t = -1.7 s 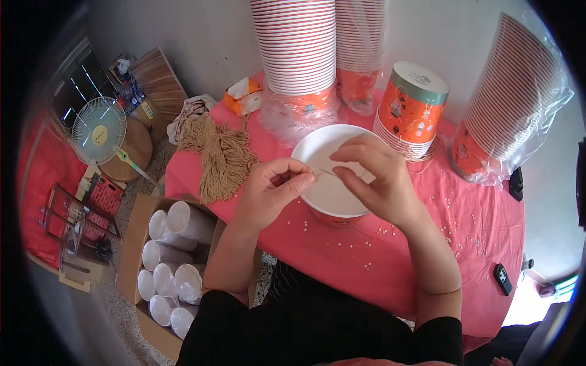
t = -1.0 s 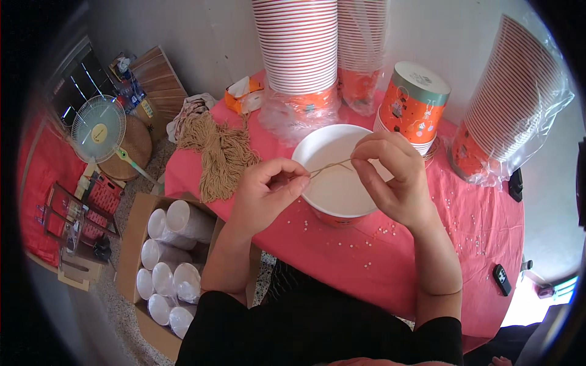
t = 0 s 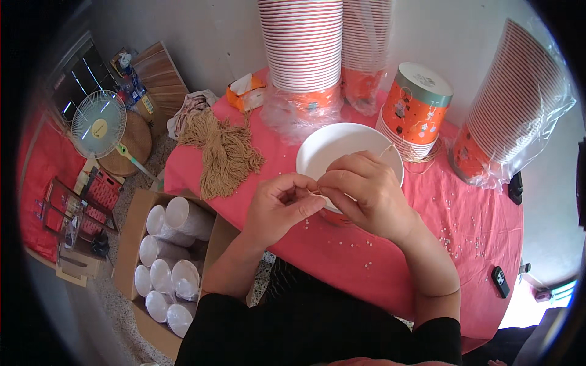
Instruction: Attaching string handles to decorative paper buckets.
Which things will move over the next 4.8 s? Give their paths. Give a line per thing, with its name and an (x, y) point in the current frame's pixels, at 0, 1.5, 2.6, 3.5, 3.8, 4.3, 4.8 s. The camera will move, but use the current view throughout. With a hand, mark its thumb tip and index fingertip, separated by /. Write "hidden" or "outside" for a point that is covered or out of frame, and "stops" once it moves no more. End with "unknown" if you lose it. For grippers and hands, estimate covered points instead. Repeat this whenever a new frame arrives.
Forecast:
orange decorated paper bucket: (346, 169) (346, 169) (346, 169) (346, 169) (346, 169) (346, 169) (361, 169)
tan twine string: (319, 193) (316, 191) (325, 188) (336, 176) (350, 165) (359, 164) (354, 144)
left hand: (318, 198)/(318, 188) (306, 193)/(309, 187) (307, 201)/(306, 199) (326, 184)/(324, 176) (312, 197)/(310, 190) (314, 203)/(315, 183) (299, 162)/(294, 145)
right hand: (328, 196)/(328, 184) (328, 197)/(326, 189) (349, 188)/(352, 183) (356, 190)/(352, 173) (390, 158)/(388, 138) (408, 133)/(413, 130) (408, 158)/(411, 154)

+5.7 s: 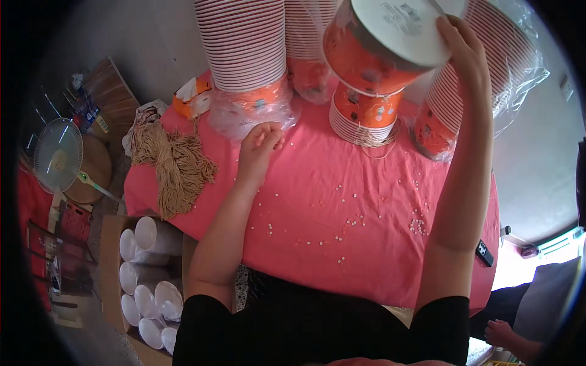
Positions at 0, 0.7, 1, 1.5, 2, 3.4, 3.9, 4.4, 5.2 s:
orange decorated paper bucket: (385, 44) (363, 84) stops
tan twine string: hidden hidden hidden hidden hidden hidden hidden (259, 184) (270, 195)
left hand: (278, 130)/(280, 128) (284, 138)/(288, 135) (295, 141)/(297, 138) (288, 139)/(291, 137) (277, 138)/(276, 130) (239, 138)/(237, 133) (212, 162)/(211, 158) (248, 188)/(251, 182) (248, 204)/(246, 194)
right hand: (444, 18)/(439, 17) (402, 67)/(403, 81) (395, 40)/(405, 33) outside outside (318, 195)/(321, 186) (318, 201)/(311, 181) (293, 216)/(281, 187) (302, 200)/(306, 191)

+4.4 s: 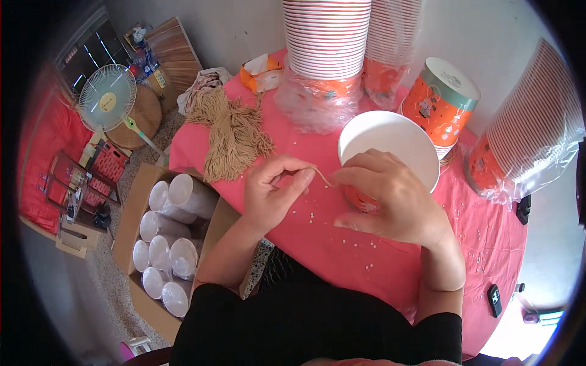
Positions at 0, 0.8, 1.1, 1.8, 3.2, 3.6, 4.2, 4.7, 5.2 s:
orange decorated paper bucket: (385, 161) (385, 161) (385, 161) (385, 161) (386, 163) (396, 168) stops
tan twine string: (319, 172) (328, 186) (351, 191) (338, 199) (337, 191) (360, 181) (414, 179) (381, 204) (343, 178)
left hand: (307, 173)/(311, 168) (303, 188)/(304, 179) (307, 211)/(311, 204) (325, 200)/(334, 174) (351, 191)/(345, 191) (333, 202)/(330, 182) (280, 206)/(291, 203) (311, 220)/(321, 207) (331, 190)/(332, 184)
right hand: (345, 212)/(342, 181) (358, 199)/(365, 192) (391, 185)/(400, 178) (344, 209)/(353, 198) (368, 186)/(363, 186) (419, 136)/(417, 132) (548, 136)/(541, 118) (529, 226)/(491, 228) (400, 205)/(387, 192)

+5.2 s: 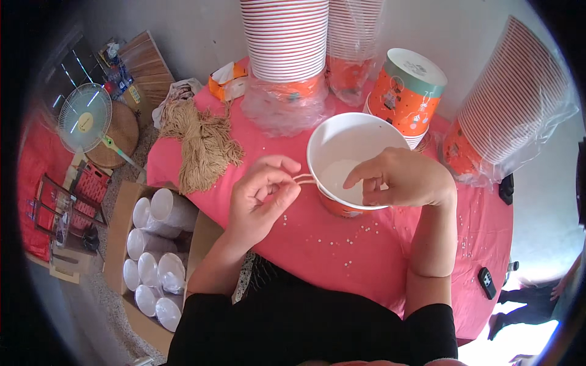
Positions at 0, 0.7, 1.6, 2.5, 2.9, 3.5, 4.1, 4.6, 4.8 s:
tan twine string: (307, 178) (336, 184) (338, 177) (349, 177) (345, 200) (344, 205) (337, 203) (342, 208) (342, 208)
left hand: (296, 191)/(296, 185) (320, 181)/(323, 179) (334, 187)/(333, 183) (324, 193)/(326, 188) (328, 196)/(334, 195) (328, 194)/(331, 186) (324, 186)/(329, 183) (324, 193)/(322, 190) (322, 193)/(318, 190)
right hand: (369, 200)/(355, 188) (370, 199)/(357, 187) (348, 165)/(341, 155) (369, 175)/(371, 170) (352, 184)/(349, 180) (339, 186)/(339, 180) (336, 184)/(336, 178) (334, 187)/(331, 182) (333, 186)/(331, 182)

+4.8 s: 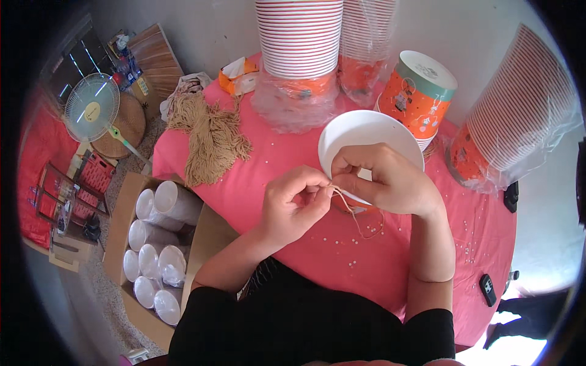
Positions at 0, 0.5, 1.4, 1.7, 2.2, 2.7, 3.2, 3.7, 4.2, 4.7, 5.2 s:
tan twine string: (349, 206) (340, 207) (326, 200) (331, 200) (333, 198) (334, 190) (343, 183) (340, 181) (336, 184) (347, 159) (385, 151)
left hand: (330, 190)/(326, 187) (326, 189)/(327, 182) (310, 178)/(311, 173) (308, 173)/(310, 172) (306, 171)/(316, 169) (315, 178)/(321, 169) (321, 184)/(325, 179) (329, 176)/(327, 162) (325, 168)/(329, 160) (331, 170)/(329, 166) (332, 187)/(330, 183)
right hand: (341, 184)/(340, 179) (337, 189)/(344, 190) (335, 184)/(332, 171) (334, 185)/(334, 174) (329, 181)/(326, 168) (337, 174)/(340, 163) (351, 163)/(356, 151) (354, 168)/(357, 156) (351, 171)/(350, 159) (359, 170)/(367, 157) (433, 125)/(440, 123)

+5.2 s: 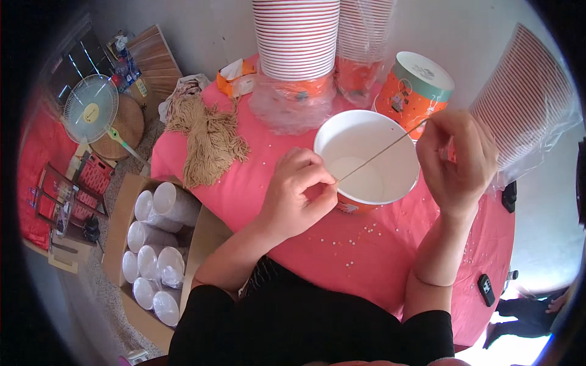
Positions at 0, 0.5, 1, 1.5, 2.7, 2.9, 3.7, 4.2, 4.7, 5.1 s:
orange decorated paper bucket: (366, 161) (366, 161) (352, 196) (346, 171) stops
tan twine string: (382, 152) (382, 145) (399, 119) (381, 121) (381, 123) (384, 121) (359, 140) (370, 125) (358, 118) (357, 114)
left hand: (329, 188)/(327, 184) (347, 216)/(355, 196) (309, 151)/(309, 134) (320, 128)/(317, 118) (336, 119)/(335, 114) (326, 118)/(330, 110) (360, 179)/(370, 148) (341, 116)/(336, 110) (337, 110)/(335, 112) (336, 108)/(335, 110)
right hand: (429, 126)/(436, 124) (420, 123)/(428, 122) (431, 116)/(440, 116) (395, 123)/(394, 122) (386, 115)/(381, 114) (391, 115)/(386, 99) (396, 109)/(391, 101) (395, 114)/(395, 108) (375, 130)/(378, 127) (377, 127)/(381, 126)

